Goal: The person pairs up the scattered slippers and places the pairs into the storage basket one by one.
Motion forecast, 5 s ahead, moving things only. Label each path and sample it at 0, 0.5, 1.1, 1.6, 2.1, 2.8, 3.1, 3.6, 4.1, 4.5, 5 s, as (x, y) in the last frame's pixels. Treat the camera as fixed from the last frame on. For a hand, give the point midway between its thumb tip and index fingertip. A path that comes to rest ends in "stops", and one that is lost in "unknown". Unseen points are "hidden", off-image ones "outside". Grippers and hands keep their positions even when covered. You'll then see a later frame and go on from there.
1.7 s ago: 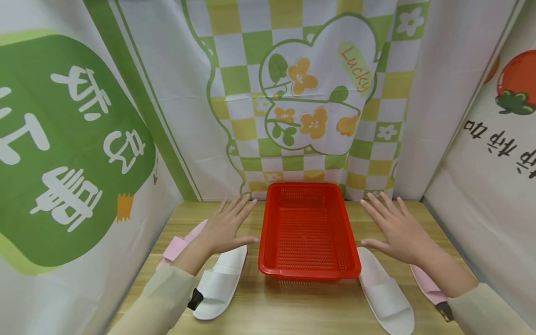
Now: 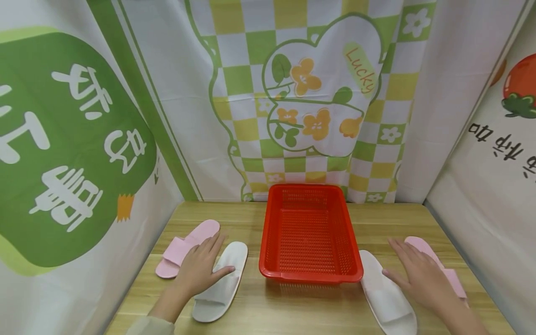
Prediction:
white slipper: (222, 283) (222, 283) (222, 283) (222, 283) (222, 283) (224, 280) (225, 279) (225, 279) (226, 280) (224, 277) (223, 272)
white slipper: (385, 294) (385, 294) (385, 294) (385, 294) (385, 294) (381, 291) (382, 291) (383, 291) (384, 292) (385, 289) (390, 279)
left hand: (224, 248) (221, 258) (220, 267) (219, 272) (215, 277) (216, 280) (216, 280) (216, 281) (213, 281) (211, 278) (211, 274)
right hand: (375, 254) (375, 266) (371, 283) (369, 289) (367, 294) (367, 294) (368, 295) (369, 294) (371, 294) (376, 292) (382, 283)

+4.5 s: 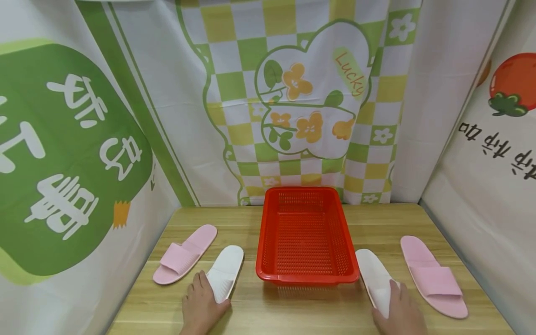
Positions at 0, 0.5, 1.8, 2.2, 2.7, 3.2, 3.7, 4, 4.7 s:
white slipper: (221, 281) (220, 276) (221, 263) (222, 260) (224, 255) (229, 251) (237, 248) (243, 247) (254, 247)
white slipper: (379, 288) (384, 277) (389, 250) (388, 246) (384, 240) (379, 234) (374, 230) (369, 227) (359, 229)
left hand: (208, 283) (208, 279) (207, 269) (208, 267) (209, 262) (211, 258) (219, 254) (224, 252) (234, 250)
right hand: (373, 292) (378, 283) (385, 259) (385, 254) (383, 248) (379, 244) (375, 241) (371, 239) (363, 242)

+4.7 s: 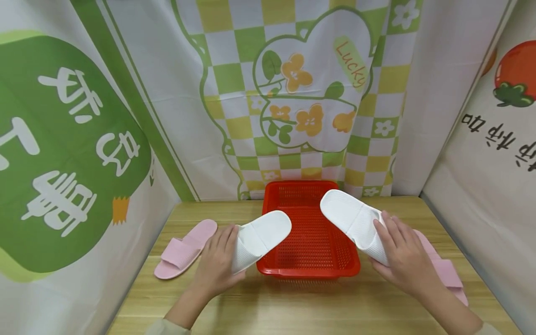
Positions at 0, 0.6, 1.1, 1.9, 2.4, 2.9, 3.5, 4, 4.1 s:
white slipper: (254, 242) (262, 244) (269, 242) (276, 243) (278, 245) (278, 247) (281, 250) stops
white slipper: (359, 224) (350, 229) (345, 231) (333, 238) (327, 241) (324, 244) (322, 248) stops
left hand: (234, 246) (242, 246) (249, 244) (257, 244) (262, 245) (267, 247) (272, 248) (276, 248) (277, 248)
right hand: (363, 237) (356, 240) (350, 240) (341, 248) (336, 251) (331, 253) (324, 257) stops

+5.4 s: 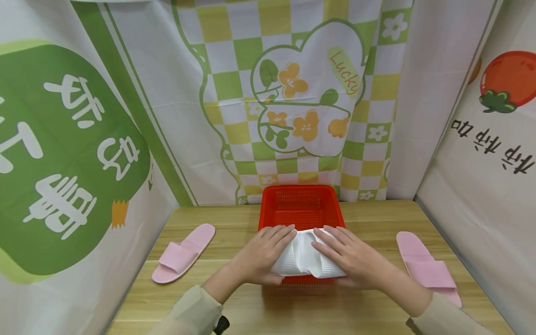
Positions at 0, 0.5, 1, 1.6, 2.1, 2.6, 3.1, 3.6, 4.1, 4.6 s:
right hand: (314, 260) (312, 260) (311, 261) (309, 262) (309, 261) (305, 263) (305, 265) stops

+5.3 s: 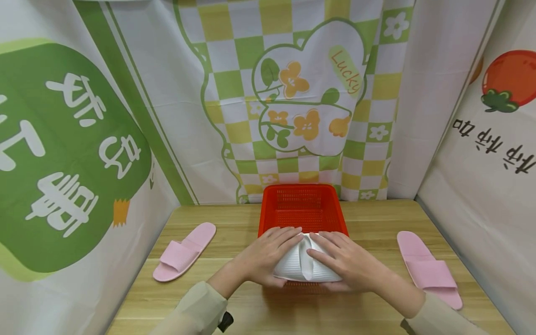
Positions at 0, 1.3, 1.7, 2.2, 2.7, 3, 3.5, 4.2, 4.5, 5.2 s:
white slipper: (294, 259) (294, 253) (298, 245) (301, 236) (303, 230) (305, 224) (306, 218) (305, 208) (303, 205) (302, 203)
white slipper: (316, 262) (316, 258) (316, 251) (318, 243) (318, 237) (320, 233) (320, 228) (316, 219) (313, 216) (311, 215)
left hand: (287, 256) (285, 250) (281, 247) (274, 246) (266, 249) (263, 250) (258, 252) stops
right hand: (306, 264) (307, 261) (309, 255) (313, 248) (314, 242) (314, 237) (314, 231) (310, 222) (307, 220) (302, 216)

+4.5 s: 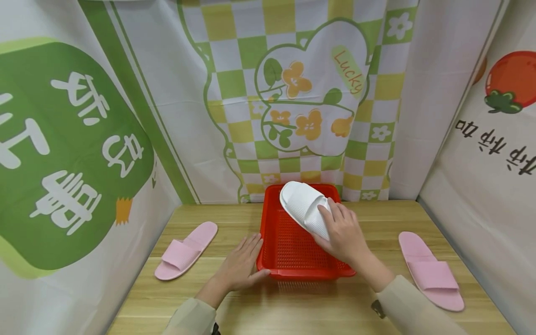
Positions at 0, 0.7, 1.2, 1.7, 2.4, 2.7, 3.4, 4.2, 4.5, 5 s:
white slipper: (305, 205) (304, 203) (305, 203) (309, 204) (311, 209) (312, 210) (314, 215) (314, 220) stops
white slipper: (315, 216) (312, 215) (311, 215) (313, 215) (313, 220) (313, 222) (317, 226) (319, 231) stops
right hand: (309, 219) (303, 216) (302, 214) (304, 214) (303, 218) (302, 219) (303, 224) (303, 228) (304, 229) (304, 232)

